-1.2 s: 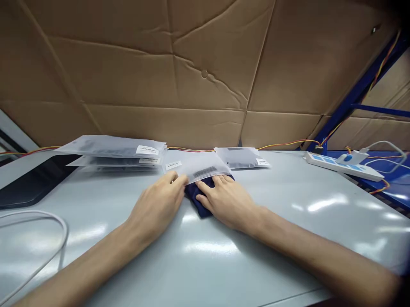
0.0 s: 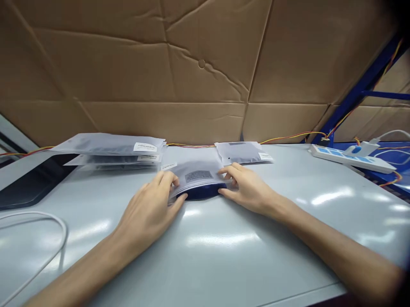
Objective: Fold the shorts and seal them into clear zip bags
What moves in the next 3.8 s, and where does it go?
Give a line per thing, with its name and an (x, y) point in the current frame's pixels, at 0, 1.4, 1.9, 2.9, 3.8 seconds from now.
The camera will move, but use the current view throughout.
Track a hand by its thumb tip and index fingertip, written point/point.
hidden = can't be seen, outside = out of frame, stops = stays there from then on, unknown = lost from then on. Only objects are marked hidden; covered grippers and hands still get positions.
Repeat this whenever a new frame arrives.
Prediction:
navy blue shorts: (199, 182) (199, 180) (195, 181) (178, 202) (161, 219)
clear zip bag with label: (194, 171) (197, 181) (192, 182) (178, 211) (154, 234)
navy blue shorts: (242, 153) (242, 153) (242, 153) (242, 153) (236, 159)
clear zip bag with label: (243, 153) (243, 153) (243, 153) (243, 153) (236, 159)
left hand: (183, 193)/(176, 190) (198, 209)/(193, 214) (192, 209)/(195, 220) (189, 227)/(192, 215) (181, 187)/(188, 181)
right hand: (222, 190)/(217, 176) (204, 219)/(205, 211) (209, 207)/(211, 212) (225, 176)/(224, 179) (243, 163)/(246, 169)

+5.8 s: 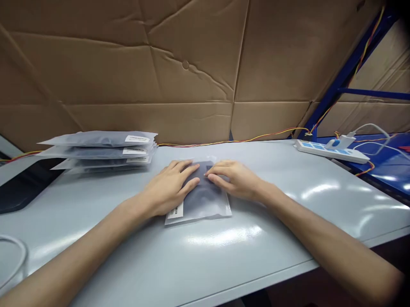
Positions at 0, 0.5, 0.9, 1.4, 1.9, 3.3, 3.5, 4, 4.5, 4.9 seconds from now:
navy blue shorts: (200, 189) (202, 199) (205, 199) (206, 200) (206, 200) (191, 189) (191, 188) (192, 191) (194, 192) (199, 189)
clear zip bag with label: (199, 193) (201, 207) (203, 207) (205, 208) (205, 208) (187, 195) (186, 194) (191, 198) (194, 200) (197, 198)
left hand: (198, 179)/(199, 167) (208, 206)/(204, 186) (213, 224)/(217, 186) (214, 229)/(219, 189) (216, 223)/(220, 188) (202, 192)/(195, 176) (201, 191)/(195, 175) (203, 203)/(201, 174) (207, 206)/(204, 174) (207, 202)/(196, 169)
right hand: (210, 177)/(205, 182) (223, 163)/(224, 168) (221, 164)/(221, 169) (222, 162)/(221, 168) (221, 165)/(222, 170) (219, 197)/(229, 200) (221, 201)/(232, 205) (217, 180)/(216, 180) (211, 178)/(217, 186) (219, 177)/(225, 183)

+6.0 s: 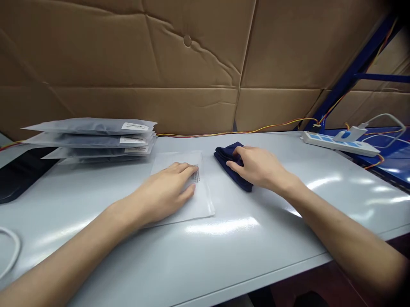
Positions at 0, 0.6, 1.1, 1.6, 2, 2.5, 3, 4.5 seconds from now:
navy blue shorts: (234, 166) (231, 167) (227, 173) (231, 174) (231, 173) (220, 167) (218, 168) (225, 179)
clear zip bag with label: (179, 188) (163, 188) (161, 187) (133, 194) stops
left hand: (192, 184)/(198, 170) (191, 176)/(186, 177) (191, 176)/(187, 176) (218, 183)/(218, 169) (229, 196)/(230, 179) (173, 161)/(155, 172) (181, 173)/(178, 165) (192, 175)/(183, 180)
right hand: (229, 162)/(236, 162) (243, 138)/(245, 148) (250, 160)/(245, 159) (244, 168)/(244, 167) (244, 166)/(244, 166) (255, 157)/(253, 158) (257, 161)/(254, 159) (259, 158)/(262, 162)

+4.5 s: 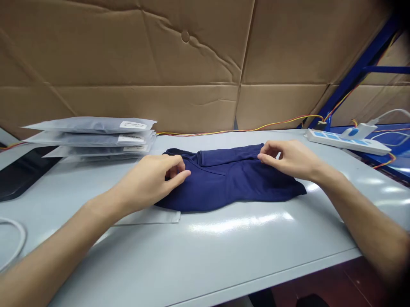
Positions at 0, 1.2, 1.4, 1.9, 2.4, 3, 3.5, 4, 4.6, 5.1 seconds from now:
navy blue shorts: (223, 178) (219, 195) (219, 196) (219, 196) (217, 196) stops
left hand: (189, 174)/(180, 180) (196, 178)/(195, 174) (196, 177)/(197, 175) (194, 177)/(195, 172) (191, 166)/(191, 168) (190, 160)/(193, 159) (196, 165)/(193, 158) stops
right hand: (258, 157)/(262, 161) (257, 169)/(253, 167) (257, 168)/(254, 168) (257, 168)/(257, 169) (261, 162)/(258, 160) (244, 156)/(242, 154) (244, 158)/(243, 154) (245, 157)/(244, 153) (246, 155)/(247, 155) (258, 139)/(253, 139)

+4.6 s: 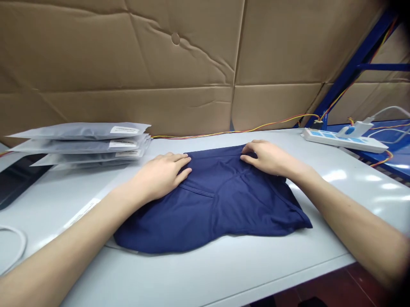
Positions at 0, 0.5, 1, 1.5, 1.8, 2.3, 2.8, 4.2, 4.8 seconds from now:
navy blue shorts: (213, 198) (212, 198) (212, 198) (214, 202) (214, 197) (215, 181) (213, 179) (209, 172) (206, 172)
left hand: (190, 170)/(190, 160) (189, 168)/(189, 160) (189, 154)/(187, 157) (192, 167)/(192, 170) (194, 179)/(195, 177) (201, 183)/(200, 166) (166, 202)/(167, 194) (162, 173)/(164, 171) (150, 168)/(146, 170)
right hand: (242, 157)/(243, 157) (254, 140)/(249, 141) (248, 147)/(246, 146) (260, 159)/(255, 165) (255, 159)/(250, 167) (251, 154)/(246, 156) (269, 175)/(262, 172) (256, 159)/(251, 159) (252, 151)/(255, 150)

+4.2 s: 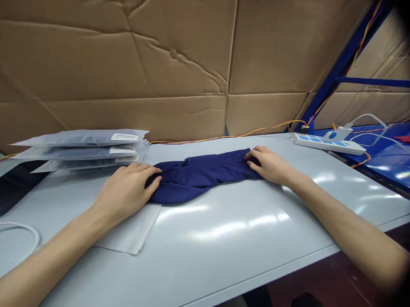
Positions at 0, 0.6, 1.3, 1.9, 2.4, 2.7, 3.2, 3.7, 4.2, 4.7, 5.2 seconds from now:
navy blue shorts: (205, 175) (202, 175) (219, 171) (225, 172) (227, 172) (227, 170) (227, 172) (229, 169) (210, 178) (230, 183) (229, 185)
clear zip bag with label: (127, 207) (127, 207) (127, 207) (127, 207) (127, 207) (127, 207) (127, 207) (127, 207) (120, 211) (145, 202) (159, 179)
left hand: (161, 177)/(162, 175) (149, 172)/(145, 174) (191, 143)/(190, 146) (207, 179)/(201, 163) (212, 161)/(213, 154) (222, 173)/(218, 161) (203, 177)/(197, 160) (195, 189)/(194, 169) (181, 176)/(177, 166) (180, 194)/(181, 186) (180, 177)/(179, 176)
right hand: (249, 162)/(245, 162) (245, 154)/(248, 154) (248, 152)/(245, 145) (247, 152)/(247, 146) (247, 154)/(246, 148) (247, 153)/(247, 145) (249, 155)/(250, 145) (242, 137)/(244, 127) (204, 155)/(198, 152) (229, 168)/(231, 161) (227, 172)/(239, 176)

